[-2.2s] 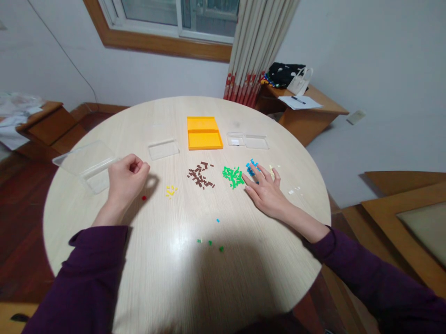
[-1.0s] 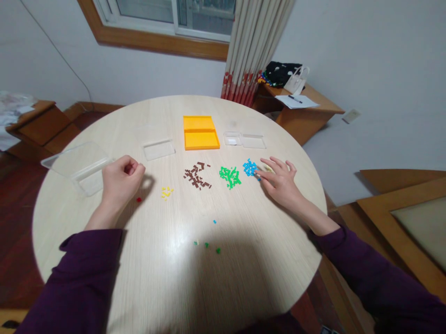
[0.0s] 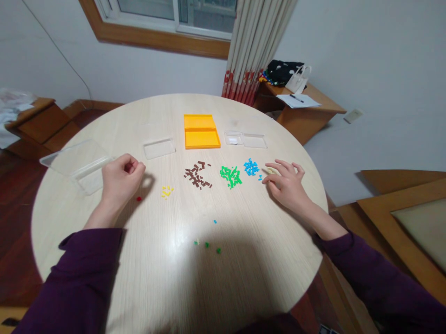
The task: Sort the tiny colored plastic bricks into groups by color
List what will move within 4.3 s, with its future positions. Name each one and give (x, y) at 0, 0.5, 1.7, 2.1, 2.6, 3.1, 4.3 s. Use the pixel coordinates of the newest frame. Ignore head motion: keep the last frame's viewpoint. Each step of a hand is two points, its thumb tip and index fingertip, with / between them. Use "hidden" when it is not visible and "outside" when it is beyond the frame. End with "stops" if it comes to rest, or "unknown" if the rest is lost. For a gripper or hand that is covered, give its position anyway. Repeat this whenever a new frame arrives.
right hand: (269, 179)/(263, 184) (269, 174)/(261, 176) (260, 186)/(250, 184) (255, 177)/(253, 178) (212, 248)/(200, 242) (241, 217)/(233, 214) (269, 184)/(263, 181)

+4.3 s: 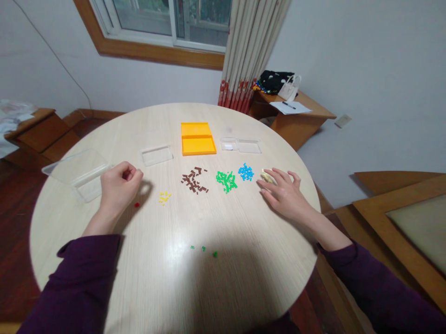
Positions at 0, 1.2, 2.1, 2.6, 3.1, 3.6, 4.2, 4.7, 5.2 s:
right hand: (264, 188)/(258, 185) (218, 270)/(205, 242) (209, 274)/(193, 248) (218, 305)/(196, 282) (223, 271)/(205, 254) (219, 268)/(200, 249) (222, 268)/(204, 245) (234, 220)/(225, 203) (235, 191)/(227, 184)

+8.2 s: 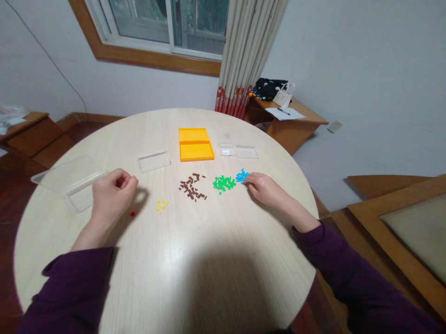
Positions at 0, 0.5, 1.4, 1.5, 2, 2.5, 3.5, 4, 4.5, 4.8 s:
left hand: (133, 180)/(130, 188) (133, 180)/(129, 187) (133, 181)/(129, 188) (132, 181)/(129, 188) (127, 186)/(124, 191) (136, 216)/(139, 213) (125, 222)/(131, 216) (214, 258)/(207, 264) (201, 210)/(203, 210) (186, 201)/(195, 192)
right hand: (251, 185)/(242, 188) (246, 184)/(235, 189) (238, 184)/(228, 185) (238, 183)/(227, 183) (179, 217)/(170, 216) (165, 210)/(155, 199) (183, 209)/(167, 209) (220, 191)/(218, 199) (218, 195)/(207, 197) (216, 198)/(202, 196)

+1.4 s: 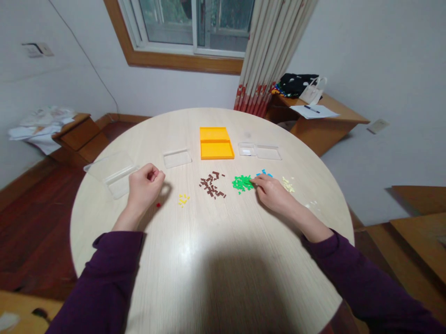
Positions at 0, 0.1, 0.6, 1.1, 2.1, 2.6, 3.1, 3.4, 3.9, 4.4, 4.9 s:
left hand: (159, 175)/(157, 181) (159, 175)/(156, 181) (154, 180)/(152, 184) (161, 207)/(163, 205) (152, 211)/(157, 207) (232, 256)/(225, 260) (220, 207)/(221, 208) (205, 198)/(214, 190) (204, 196)/(211, 193) (208, 196)/(213, 196) (198, 186)/(203, 191)
right hand: (258, 185)/(248, 185) (258, 184)/(247, 183) (200, 212)/(191, 210) (186, 204)/(177, 193) (203, 205)/(189, 203) (240, 190)/(237, 199) (237, 194)/(226, 196) (234, 197)/(221, 194) (236, 195)/(224, 193) stops

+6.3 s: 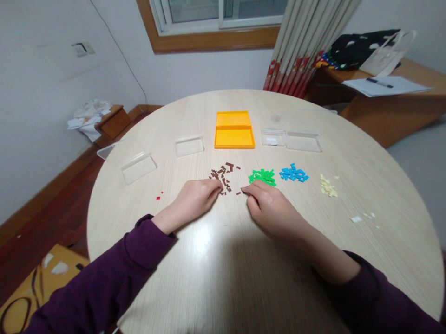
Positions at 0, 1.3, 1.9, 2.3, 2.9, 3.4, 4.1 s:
tiny brown brick: (225, 193) (228, 205) (226, 218) stops
tiny brown brick: (238, 193) (238, 193) (238, 199) (238, 199) (238, 200) (235, 202) (233, 201)
left hand: (218, 189)/(221, 193) (227, 204)/(227, 211) (220, 214)/(225, 223) (224, 198)/(225, 203) (224, 195)/(223, 196) (231, 203)/(227, 205) (234, 202)/(226, 205)
right hand: (250, 194)/(240, 195) (244, 194)/(238, 196) (241, 196)/(240, 202) (240, 196)/(240, 202) (241, 197)/(239, 202) (238, 198)/(237, 202) (235, 199)/(236, 206)

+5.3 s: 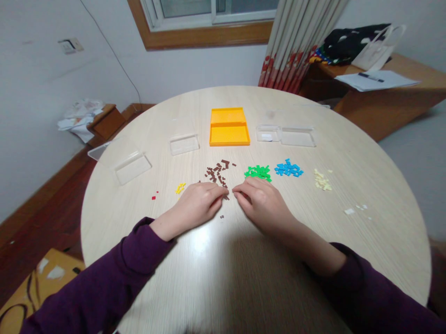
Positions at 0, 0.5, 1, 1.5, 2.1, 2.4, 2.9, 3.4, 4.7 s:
small brown brick piece: hidden hidden (228, 171) (219, 182) (219, 184) (219, 185) (221, 183) (219, 186) (219, 193)
left hand: (221, 196)/(227, 196) (220, 199)/(223, 201) (215, 187)/(220, 188) (223, 180)/(226, 178) (222, 182)/(227, 184) (223, 184)/(227, 188) (223, 187)/(230, 185) (221, 190)/(230, 194) (226, 198)/(224, 199)
right hand: (236, 190)/(233, 194) (234, 171)/(227, 164) (229, 173)/(229, 172) (220, 184)/(212, 182) (219, 189)/(210, 186) (218, 191)/(210, 188) (215, 192)/(209, 185) (217, 193)/(210, 192) (216, 197)/(212, 197)

